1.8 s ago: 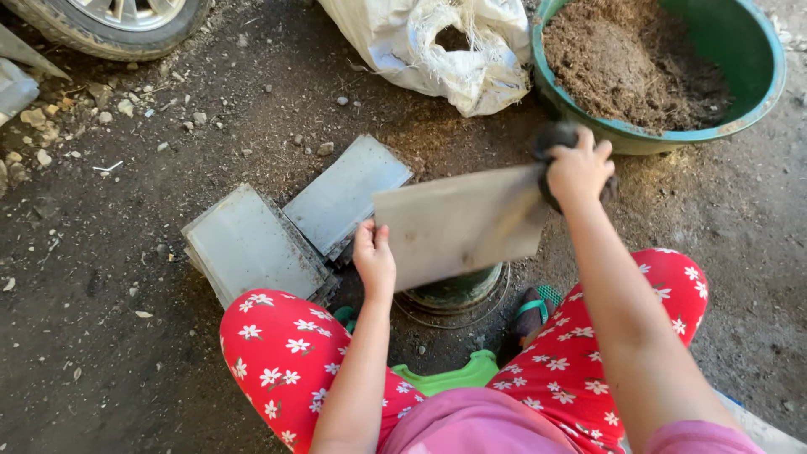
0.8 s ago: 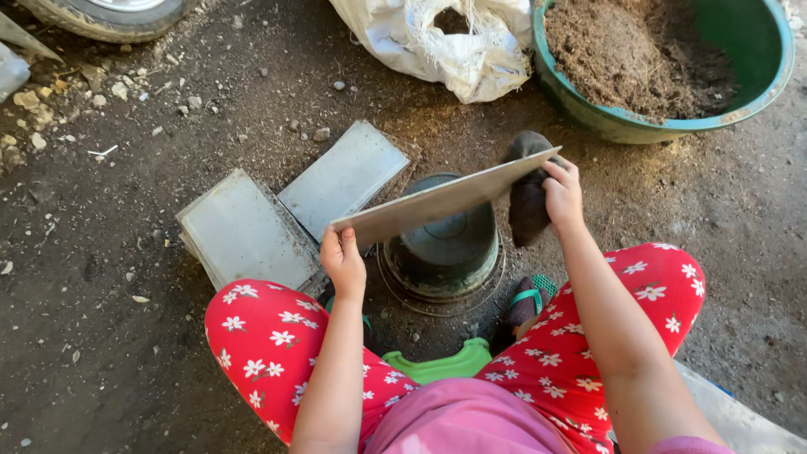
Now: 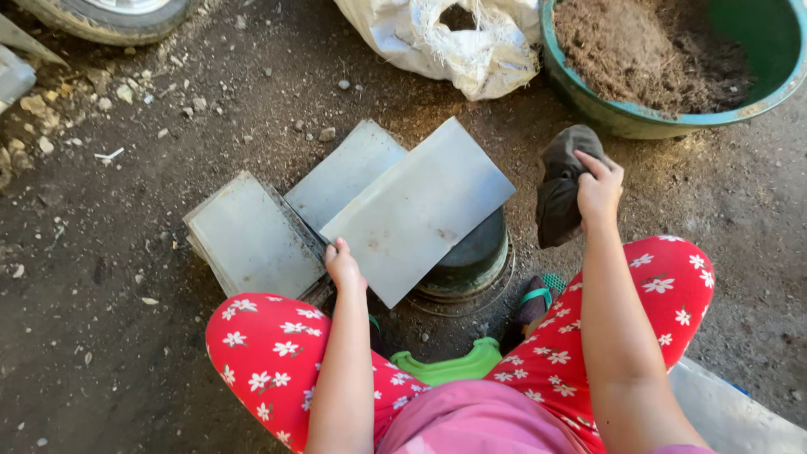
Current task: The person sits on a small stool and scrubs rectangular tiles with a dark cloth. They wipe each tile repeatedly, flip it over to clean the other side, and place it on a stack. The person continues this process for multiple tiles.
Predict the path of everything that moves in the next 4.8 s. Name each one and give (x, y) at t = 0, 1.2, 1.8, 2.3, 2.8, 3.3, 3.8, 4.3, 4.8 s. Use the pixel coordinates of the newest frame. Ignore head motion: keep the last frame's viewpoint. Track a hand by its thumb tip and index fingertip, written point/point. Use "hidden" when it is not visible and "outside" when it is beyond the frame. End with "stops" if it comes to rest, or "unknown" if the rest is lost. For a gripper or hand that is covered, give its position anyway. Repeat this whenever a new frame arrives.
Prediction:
dark cloth: (564, 184) (561, 192) (497, 107) (524, 96) (477, 198) (495, 198) (484, 207) (471, 219) (471, 219)
thin gray rectangular tile: (417, 212) (373, 204) (413, 204) (408, 202) (392, 201) (357, 208) (450, 157) outside outside
left hand: (341, 231)/(346, 232) (321, 185)/(328, 168) (351, 196)/(341, 198) (328, 230)/(313, 238) (318, 234)/(305, 240) (257, 228)/(246, 221) (309, 209)/(315, 194) (337, 186)/(346, 174) (318, 181)/(324, 173)
right hand: (585, 175)/(578, 150) (580, 187)/(575, 160) (503, 163)/(482, 140) (512, 126)/(500, 121) (490, 165)/(480, 146) (498, 184)/(491, 164) (480, 205)/(471, 194) outside outside

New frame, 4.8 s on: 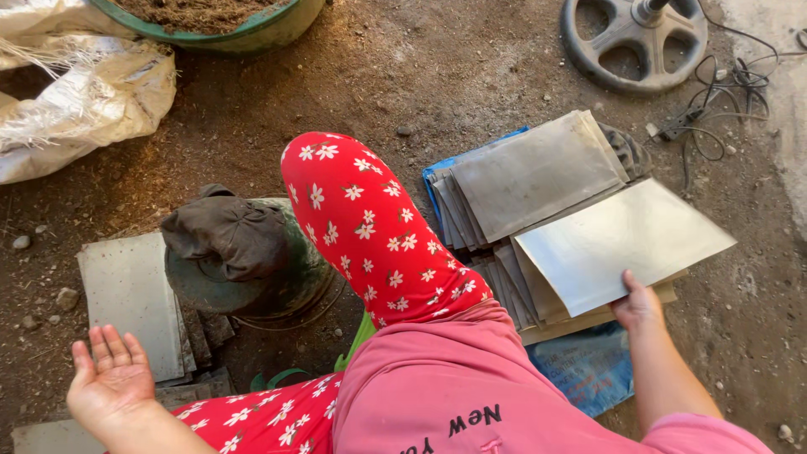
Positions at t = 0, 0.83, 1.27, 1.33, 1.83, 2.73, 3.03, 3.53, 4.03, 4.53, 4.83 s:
dark cloth: (231, 235) (231, 235) (231, 235) (231, 235) (231, 235) (225, 215) (220, 217) (215, 220) (211, 218) (152, 183) (177, 324)
thin gray rectangular tile: (623, 246) (611, 255) (616, 262) (614, 263) hidden hidden hidden hidden hidden hidden hidden
thin gray rectangular tile: (53, 440) (53, 440) (53, 440) (53, 440) (53, 440) outside outside outside (89, 368) (127, 303) (223, 231)
left hand: (76, 357)/(73, 344) (79, 396)/(77, 384) (97, 386)/(96, 373) (108, 384)/(103, 370) (202, 344)/(197, 342) (171, 406)/(183, 412) (138, 442)/outside (89, 409)/(61, 424) (115, 410)/(98, 417) (187, 376)/(172, 377) (256, 334)/(245, 329)
right hand: (623, 265)/(619, 260) (559, 263)/(545, 226) (560, 273)/(547, 237) (560, 274)/(546, 233) (331, 106)/(318, 92) (234, 240)/(213, 230) (228, 242)/(203, 223) (230, 240)/(199, 216) (233, 234)/(197, 202) (165, 168)/(121, 134) (212, 333)/(175, 341)

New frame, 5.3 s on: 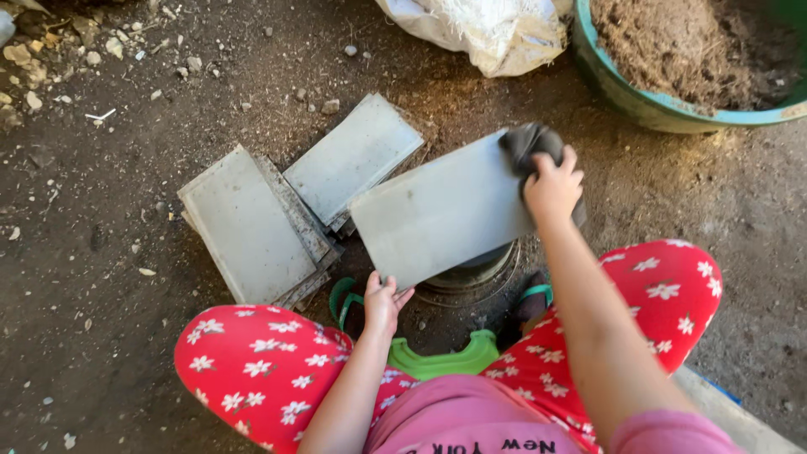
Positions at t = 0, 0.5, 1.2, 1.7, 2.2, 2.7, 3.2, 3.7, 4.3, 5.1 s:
dark cloth: (540, 164) (445, 178) (606, 133) (505, 112) (568, 96) (634, 123) (618, 145) (587, 146) (420, 225) (405, 212)
thin gray rectangular tile: (441, 209) (467, 200) (460, 207) (460, 209) (460, 209) (446, 197) (447, 195) (454, 208) (457, 202) (449, 217)
left hand: (395, 278)/(394, 270) (402, 261)/(398, 250) (371, 208)/(352, 190) (486, 79)/(529, 89) (499, 44)/(550, 50) (488, 242)/(487, 256) (505, 258)/(504, 258) (379, 259)/(369, 250) (379, 252)/(373, 248) (354, 240)/(353, 240)
right hand: (530, 178)/(529, 159) (443, 203)/(421, 192) (618, 124)/(611, 97) (535, 133)/(515, 112) (585, 123)/(565, 103) (646, 123)/(650, 85) (630, 140)/(628, 107) (594, 141)/(581, 112) (416, 251)/(398, 232) (384, 227)/(366, 214)

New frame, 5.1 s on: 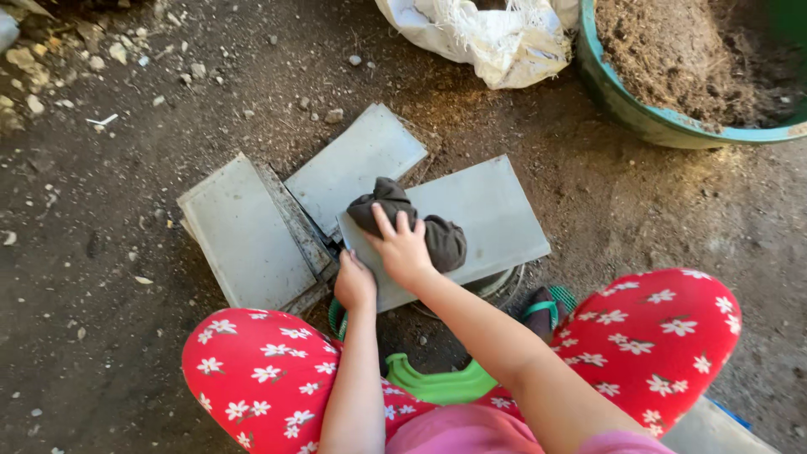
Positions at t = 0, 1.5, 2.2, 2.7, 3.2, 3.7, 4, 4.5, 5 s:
dark cloth: (407, 224) (540, 88) (593, 170) (522, 210) (552, 154) (610, 47) (587, 30) (499, 196) (562, 169)
thin gray rectangular tile: (451, 230) (435, 181) (428, 193) (422, 188) (439, 170) (461, 147) (475, 153) (453, 149) (466, 174)
left hand: (355, 251)/(353, 251) (341, 180)/(337, 171) (320, 206)/(317, 198) (317, 207)/(317, 203) (418, 214)/(402, 192) (377, 94)/(353, 40) (448, 89)/(449, 58) (412, 89)/(414, 75) (383, 176)/(389, 177)
right hand: (386, 239)/(367, 226) (554, 110)/(530, 71) (597, 159)/(583, 143) (545, 172)/(536, 155) unknown

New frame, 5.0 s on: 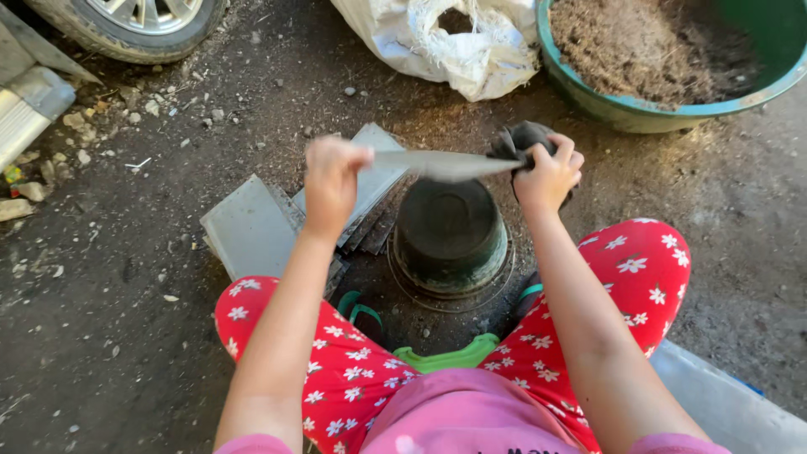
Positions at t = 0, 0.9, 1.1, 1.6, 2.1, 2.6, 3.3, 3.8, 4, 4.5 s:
dark cloth: (530, 154) (416, 208) (402, 234) (512, 130) (510, 159) (539, 146) (565, 123) (544, 136) (448, 171) (487, 165)
thin gray rectangular tile: (441, 164) (456, 216) (443, 221) (449, 227) (439, 236) (436, 229) (433, 247) (426, 232) (434, 231) (436, 248)
left hand: (362, 162)/(366, 160) (397, 259)/(400, 257) (380, 269)/(381, 262) (390, 268)/(388, 266) (377, 264)/(380, 266) (429, 312)/(432, 326) (459, 181)/(456, 159) (366, 210)/(343, 224) (364, 245)/(360, 258) (364, 265)/(364, 274)
right hand: (525, 171)/(527, 161) (426, 222)/(412, 209) (403, 251)/(387, 239) (512, 145)/(498, 132) (489, 180)/(482, 171) (558, 113)/(546, 118) (569, 129)/(561, 106) (541, 137)/(533, 116) (447, 194)/(433, 178) (461, 175)/(454, 161)

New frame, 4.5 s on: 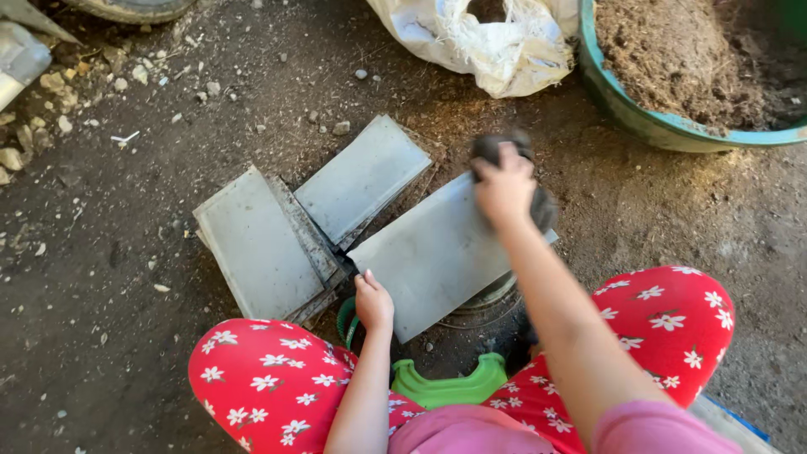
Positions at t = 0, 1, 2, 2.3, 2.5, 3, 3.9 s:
dark cloth: (511, 177) (575, 201) (571, 145) (398, 183) (480, 150) (536, 183) (470, 265)
thin gray rectangular tile: (444, 252) (457, 246) (466, 245) (486, 212) (426, 231) (377, 175) (409, 135)
left hand: (368, 270)/(367, 277) (371, 257)/(369, 265) (388, 247)/(379, 251) (390, 234)/(385, 233) (371, 245)/(364, 240) (303, 252)/(304, 258) (362, 235)/(360, 228)
right hand: (481, 185)/(474, 169) (573, 204)/(567, 181) (570, 134)/(552, 126) (423, 188)/(396, 177) (487, 158)/(467, 149) (568, 149)/(550, 134) (466, 227)/(472, 192)

